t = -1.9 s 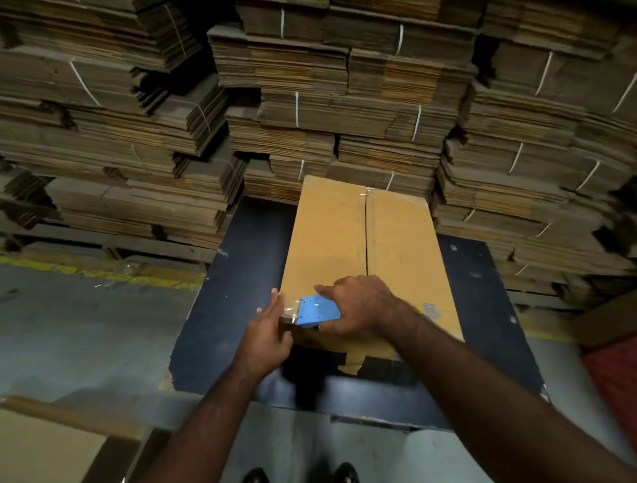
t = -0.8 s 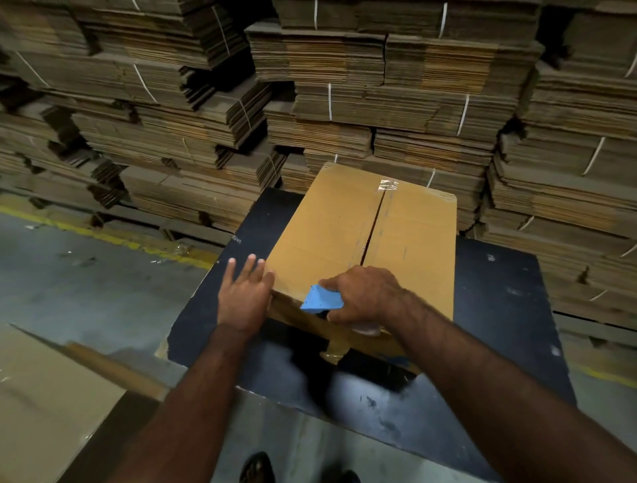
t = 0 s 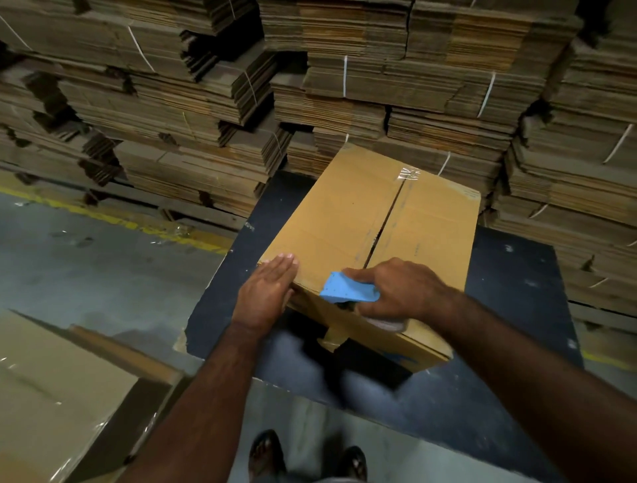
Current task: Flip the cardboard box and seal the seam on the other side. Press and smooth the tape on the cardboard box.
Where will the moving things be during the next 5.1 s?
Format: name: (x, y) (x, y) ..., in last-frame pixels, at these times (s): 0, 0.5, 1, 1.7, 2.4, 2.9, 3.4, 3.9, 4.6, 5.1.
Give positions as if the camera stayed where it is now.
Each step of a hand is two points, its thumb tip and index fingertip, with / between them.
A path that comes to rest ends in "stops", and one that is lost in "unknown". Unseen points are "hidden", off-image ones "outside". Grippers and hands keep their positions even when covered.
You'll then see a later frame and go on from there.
blue tape dispenser: (356, 293) (368, 307) (411, 330) (455, 356) (497, 377) (507, 382) (494, 385) (503, 376) (498, 380) (489, 390)
left hand: (284, 300)/(293, 268) (317, 315)/(329, 277) (317, 316)/(336, 280) (348, 343)/(374, 307) (375, 369)/(405, 330) (407, 392)/(442, 353) (413, 400)/(445, 360) (419, 399)/(454, 351) (400, 336)/(399, 302) (248, 265)/(266, 290)
right hand: (353, 297)/(341, 259) (363, 314)/(354, 277) (408, 339)/(395, 294) (452, 367)/(438, 317) (496, 388)/(479, 334) (507, 396)/(492, 340) (496, 397)/(480, 347) (503, 388)/(515, 359) (486, 389)/(498, 375) (288, 276)/(294, 265)

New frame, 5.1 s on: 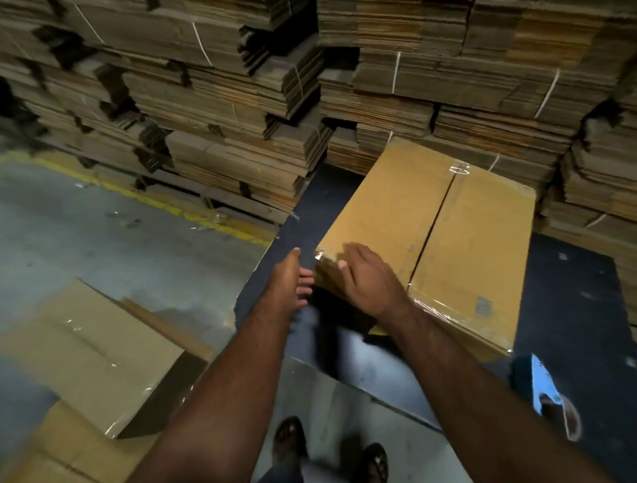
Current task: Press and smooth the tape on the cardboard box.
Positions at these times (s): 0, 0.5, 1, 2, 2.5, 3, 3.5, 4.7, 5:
left hand: (300, 250)/(314, 276) (310, 249)/(312, 263) (311, 249)/(310, 254) (327, 255)/(334, 237) (320, 259)/(337, 236) (327, 279)/(336, 253) (331, 283)/(345, 261) (381, 296)/(386, 278) (370, 298)/(388, 278)
right hand: (342, 262)/(345, 253) (321, 258)/(332, 243) (319, 256)/(332, 242) (336, 272)/(345, 251) (338, 264)/(345, 249) (346, 283)/(347, 264) (362, 293)/(365, 270) (395, 298)/(409, 282) (396, 309)/(409, 287)

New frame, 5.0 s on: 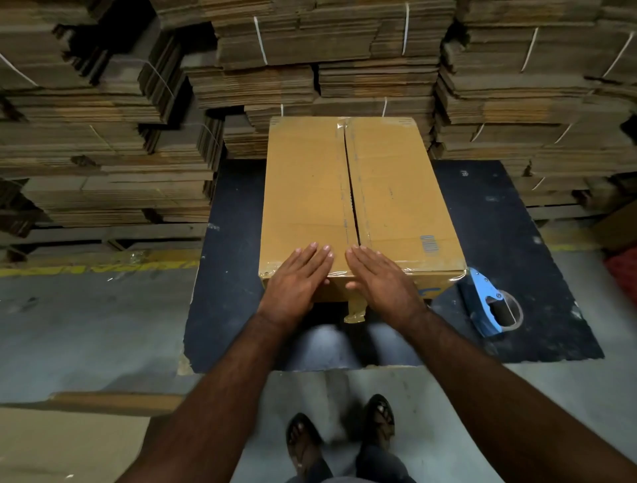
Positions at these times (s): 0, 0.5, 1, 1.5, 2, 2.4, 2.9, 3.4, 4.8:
left hand: (320, 280)/(330, 253) (332, 289)/(348, 257) (368, 278)/(365, 256) (383, 274)/(382, 250) (399, 276)/(399, 250) (414, 275)/(411, 252) (408, 283)/(422, 249) (419, 299)/(441, 259) (406, 287)/(440, 252)
right hand: (348, 280)/(352, 253) (368, 275)/(369, 252) (392, 272)/(392, 251) (407, 270)/(404, 249) (424, 267)/(420, 249) (434, 268)/(429, 247) (455, 269)/(441, 248) (458, 295)/(469, 248) (422, 299)/(469, 273)

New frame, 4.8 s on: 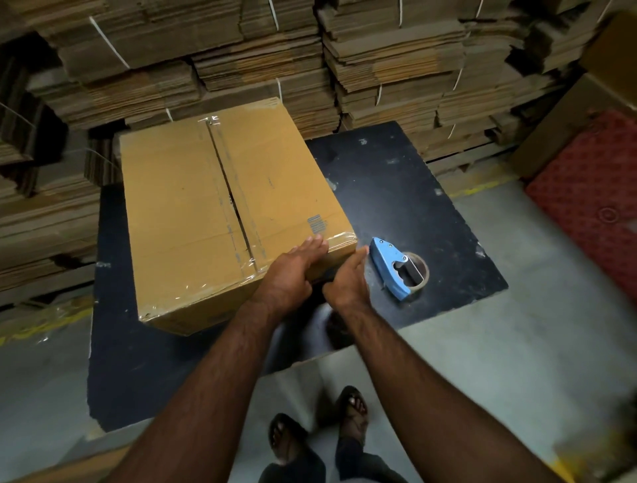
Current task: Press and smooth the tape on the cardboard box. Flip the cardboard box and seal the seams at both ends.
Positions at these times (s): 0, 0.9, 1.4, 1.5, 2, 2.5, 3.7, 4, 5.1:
tan cardboard box: (234, 214) (234, 214) (234, 214) (234, 214) (234, 214) (234, 214) (239, 209) (239, 206) (190, 252)
left hand: (299, 281)/(325, 236) (298, 281)/(312, 231) (325, 255)/(316, 234) (326, 260)/(315, 231) (306, 274)/(321, 235) (297, 285)/(312, 240) (254, 226)/(238, 212) (182, 227)/(141, 221) (188, 200)/(163, 177)
right hand: (327, 286)/(366, 247) (337, 222)/(346, 223) (337, 223)/(345, 217) (344, 221)/(344, 223) (353, 228)/(346, 233) (357, 249)/(330, 236) (324, 216)/(334, 207) (306, 202)/(321, 192) (236, 312)/(257, 319)

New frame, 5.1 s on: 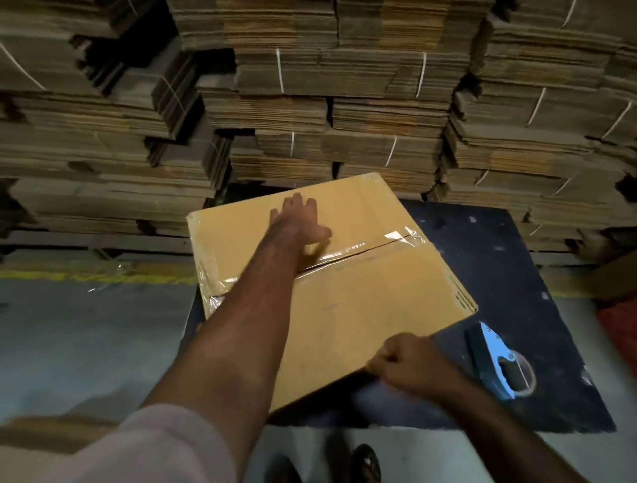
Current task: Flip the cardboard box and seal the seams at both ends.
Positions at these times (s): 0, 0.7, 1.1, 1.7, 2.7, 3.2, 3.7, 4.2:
tan cardboard box: (328, 284) (296, 274) (290, 278) (378, 269) (401, 277) stops
blue tape dispenser: (500, 362) (500, 362) (500, 362) (500, 362) (500, 362) (501, 359) (540, 346) (537, 326)
left hand: (332, 232)/(311, 203) (323, 345)/(317, 297) (298, 308)/(245, 322) (350, 229)/(316, 225) (385, 337)/(341, 288) (468, 370)/(450, 331) (497, 357)/(473, 317) (530, 287)/(536, 316)
right hand: (370, 364)/(389, 378) (291, 225)/(298, 190) (288, 206)/(297, 169) (449, 264)/(468, 256) (469, 337)/(479, 310) (501, 387)/(514, 370) (573, 371)/(585, 339) (579, 386)/(596, 324)

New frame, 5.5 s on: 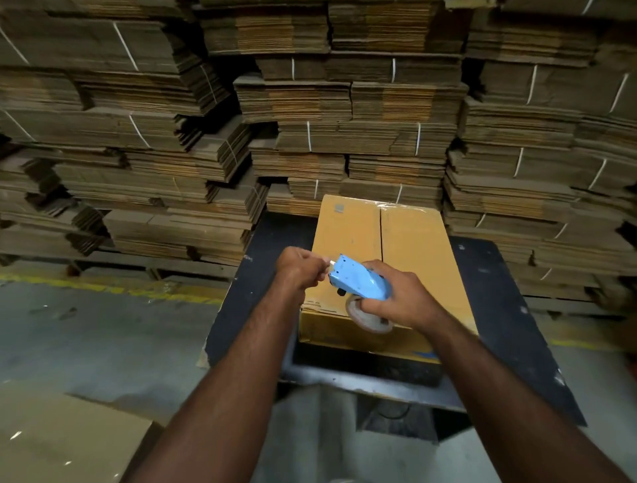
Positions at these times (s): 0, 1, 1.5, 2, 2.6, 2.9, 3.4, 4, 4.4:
blue tape dispenser: (361, 287) (357, 304) (352, 307) (351, 306) (349, 307) (342, 303) (369, 301) (373, 309) (398, 308)
left hand: (326, 260)/(324, 264) (292, 300)/(293, 308) (287, 306)/(268, 288) (306, 332)/(307, 303) (314, 326)/(315, 292) (295, 332)/(307, 305) (301, 328)/(308, 298) (331, 339)/(335, 303) (327, 330)/(336, 303)
right hand: (359, 304)/(359, 269) (358, 312)/(353, 288) (350, 314)/(351, 291) (347, 317)/(351, 293) (347, 319)/(350, 296) (337, 315)/(330, 282) (365, 305)/(350, 278) (375, 311)/(356, 288) (399, 311)/(379, 284)

